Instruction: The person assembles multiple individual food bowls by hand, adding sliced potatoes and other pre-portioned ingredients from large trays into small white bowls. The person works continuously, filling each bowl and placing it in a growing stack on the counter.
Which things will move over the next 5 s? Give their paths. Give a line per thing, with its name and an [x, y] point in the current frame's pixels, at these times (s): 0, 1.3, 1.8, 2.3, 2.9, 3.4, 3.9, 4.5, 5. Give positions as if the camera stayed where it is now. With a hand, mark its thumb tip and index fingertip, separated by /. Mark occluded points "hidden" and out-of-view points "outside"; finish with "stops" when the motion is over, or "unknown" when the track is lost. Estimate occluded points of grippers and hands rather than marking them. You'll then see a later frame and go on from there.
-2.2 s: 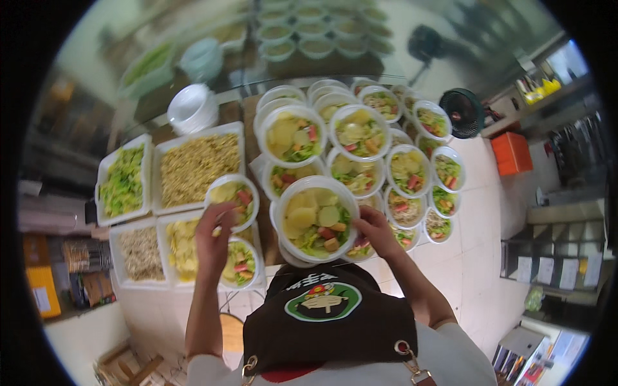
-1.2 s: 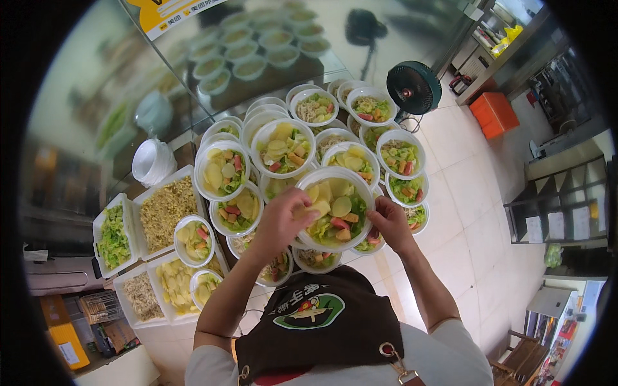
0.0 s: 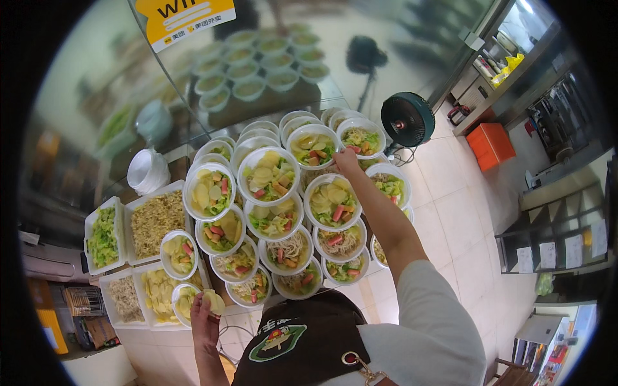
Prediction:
white bowl of lettuce, sprouts and sausage: [361, 139] [374, 137] [388, 130] [260, 245] [185, 286] [176, 295] [183, 291] [184, 292] [176, 298]
small bunch of potato slices: [213, 302] [209, 297] [168, 300] hidden hidden hidden hidden hidden hidden
small bunch of potato slices: hidden hidden hidden hidden [148, 290] [163, 288] [185, 281] [186, 282] [178, 287]
left hand: [206, 299]/[205, 294] [201, 295]/[202, 288] [166, 300]/[165, 298] [182, 291]/[168, 281] [157, 291]/[152, 285] [164, 299]/[158, 284] [176, 311]/[163, 301] [161, 304]/[159, 301] [155, 295]/[154, 284]
right hand: [333, 155]/[334, 158] [396, 143]/[398, 144] [415, 143]/[413, 141] [293, 230]/[291, 230] [202, 270]/[203, 270] [187, 281]/[189, 279] [198, 277]/[198, 275] [200, 279]/[200, 277] [190, 284]/[192, 282]

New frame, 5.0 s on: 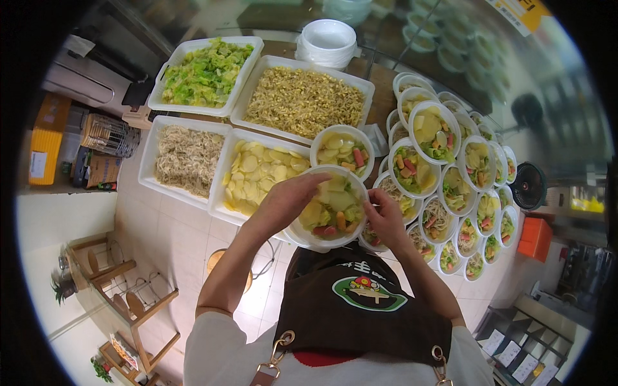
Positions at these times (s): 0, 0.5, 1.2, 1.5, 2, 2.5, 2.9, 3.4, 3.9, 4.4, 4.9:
white bowl of lettuce, sprouts and sausage: [327, 207] [327, 213] [317, 220] [319, 217] [320, 205] [331, 200] [415, 185] [519, 184] [525, 189] [527, 213] [499, 246]
small bunch of potato slices: [337, 195] [338, 202] [331, 203] [327, 204] [330, 193] [342, 187] [430, 176] hidden hidden hidden hidden
small bunch of potato slices: [311, 211] [311, 215] [298, 224] [300, 222] [306, 212] [312, 203] [396, 176] hidden hidden hidden hidden
left hand: [314, 191]/[324, 177] [315, 192]/[327, 177] [329, 191]/[337, 180] [323, 187]/[326, 180] [301, 211]/[305, 194] [238, 167]/[239, 156] [268, 160]/[271, 147] [247, 231]/[248, 222] [243, 296]/[242, 293] [263, 282]/[262, 278] [260, 211]/[247, 204]
right hand: [365, 203]/[363, 201] [365, 209]/[363, 204] [354, 209]/[354, 206] [356, 208]/[355, 203] [356, 203]/[355, 199] [371, 200]/[366, 197] [455, 204]/[451, 198] [525, 202]/[523, 201] [526, 208]/[523, 207] [535, 232]/[532, 230] [519, 247]/[515, 245]

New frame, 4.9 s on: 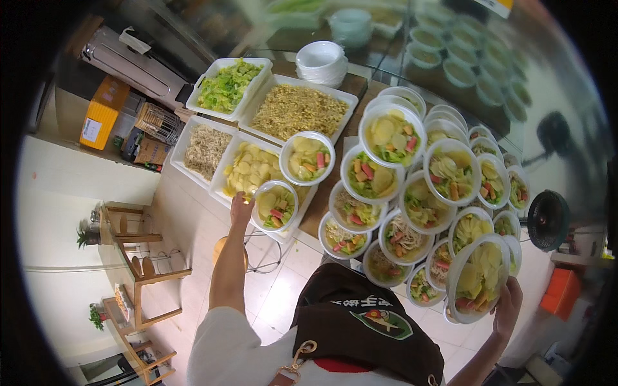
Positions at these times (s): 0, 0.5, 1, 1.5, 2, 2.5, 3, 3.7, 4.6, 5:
white bowl of lettuce, sprouts and sausage: [477, 279] [449, 266] [418, 249] [404, 250] [449, 293] [486, 329] [488, 329] [498, 316] [483, 203] [474, 186]
small bunch of potato slices: hidden hidden hidden [235, 175] [347, 126] [525, 183] [512, 184] stops
left hand: [251, 199]/[243, 192] [261, 196]/[263, 196] [256, 186]/[245, 170] [235, 179]/[235, 174] [350, 134]/[354, 127] [525, 188]/[522, 181] [501, 168]/[508, 169] [516, 217]/[519, 215] [403, 258]/[401, 253] [399, 256]/[400, 251]
right hand: [506, 285]/[501, 282] [475, 274]/[471, 269] [441, 258]/[438, 253] [429, 261]/[426, 256] [481, 313]/[477, 308] [503, 345]/[502, 341] [505, 343]/[504, 340] [514, 328]/[513, 325] [504, 228]/[501, 227] [525, 250]/[528, 250]

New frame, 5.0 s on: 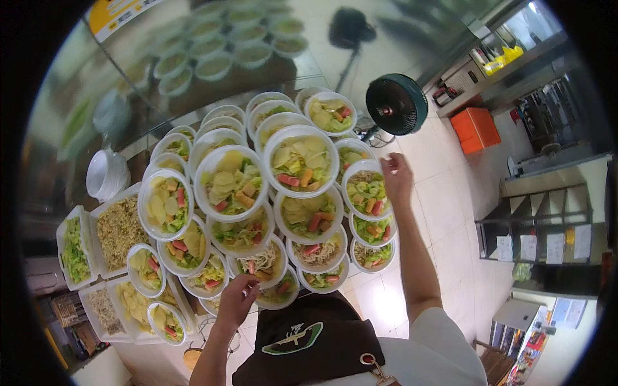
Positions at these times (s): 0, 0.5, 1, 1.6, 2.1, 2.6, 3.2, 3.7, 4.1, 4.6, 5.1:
white bowl of lettuce, sprouts and sausage: [368, 190] [409, 183] [347, 263] [242, 321] [235, 318] [238, 317] [237, 312] [288, 311] [328, 290] [324, 281] [297, 290]
white bowl of potato, lettuce and sausage: [167, 323] [167, 323] [167, 323] [167, 323] [151, 324] [114, 249] stops
left hand: [258, 290]/[256, 284] [232, 298]/[232, 292] [151, 330]/[144, 328] [155, 311]/[141, 308] [147, 322]/[147, 321] [118, 261]/[119, 263] [162, 295]/[157, 288] [151, 303]/[150, 301] [176, 310]/[159, 305] [172, 313]/[164, 311] [174, 315]/[166, 310]
right hand: [384, 160]/[390, 155] [428, 189]/[424, 192] [384, 239]/[374, 227] [277, 296]/[275, 277] [268, 296]/[267, 282] [272, 302]/[272, 288] [267, 296]/[267, 286] [317, 299]/[314, 295] [357, 273]/[351, 270] [351, 263]/[344, 263] [325, 272]/[321, 273]

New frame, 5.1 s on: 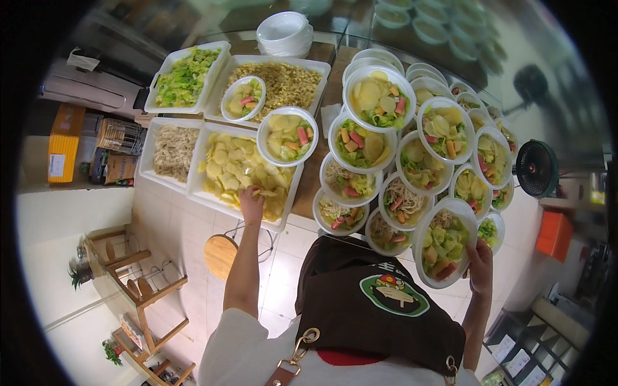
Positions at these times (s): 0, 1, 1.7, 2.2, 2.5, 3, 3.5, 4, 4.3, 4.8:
white bowl of lettuce, sprouts and sausage: [445, 243] [437, 250] [353, 223] [362, 221] [369, 221] [367, 222] [351, 220] [358, 221] [362, 219] [381, 218]
small bunch of potato slices: [265, 193] [259, 180] [367, 209] [374, 206] [379, 207] [379, 207] [366, 207] hidden hidden hidden
small bunch of potato slices: hidden hidden hidden hidden hidden [254, 171] [345, 205] [370, 213] [360, 211] [378, 208]
left hand: [261, 196]/[257, 186] [263, 178]/[255, 174] [360, 225]/[375, 207] [349, 217]/[363, 202] [289, 179]/[291, 171] [265, 174]/[262, 171] [335, 215]/[344, 201] [355, 216]/[364, 202] [274, 171]/[272, 161] [285, 202]/[263, 185]
right hand: [470, 243]/[463, 243] [465, 257]/[458, 255] [387, 218]/[388, 215] [394, 218]/[392, 211] [403, 221]/[401, 218] [401, 223]/[401, 222] [385, 218]/[385, 215] [391, 218]/[391, 217] [398, 213]/[395, 206] [413, 218]/[409, 219]

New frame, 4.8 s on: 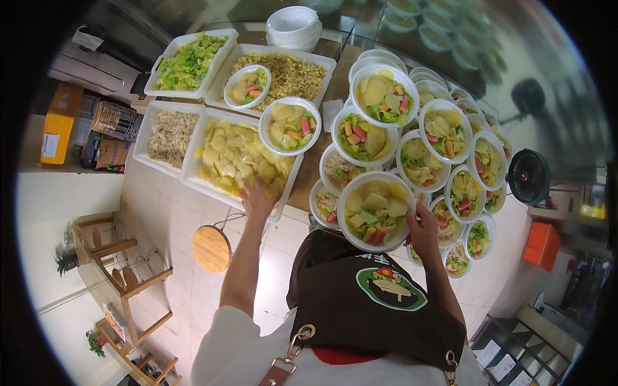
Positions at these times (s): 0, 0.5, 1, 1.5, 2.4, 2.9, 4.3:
white bowl of lettuce, sprouts and sausage: [377, 211] [377, 210] [404, 220] [465, 278] [480, 276] [464, 250] [474, 278]
small bunch of potato slices: [375, 202] [375, 200] [404, 212] [470, 273] [484, 272] [468, 241] [479, 273]
small bunch of potato slices: hidden [242, 183] [264, 154] [497, 209] hidden hidden [482, 225]
small bunch of potato slices: hidden hidden hidden hidden hidden [255, 167] [466, 203]
left hand: [278, 195]/[257, 177] [251, 191]/[244, 179] [276, 154]/[272, 146] [492, 218]/[495, 212] [435, 194]/[443, 188] [272, 176]/[259, 163] [468, 192]/[472, 193]
right hand: [409, 213]/[404, 214] [409, 211]/[404, 208] [434, 231]/[429, 228] [475, 297]/[470, 295] [491, 292]/[486, 291] [484, 262]/[477, 258] [484, 295]/[478, 295]

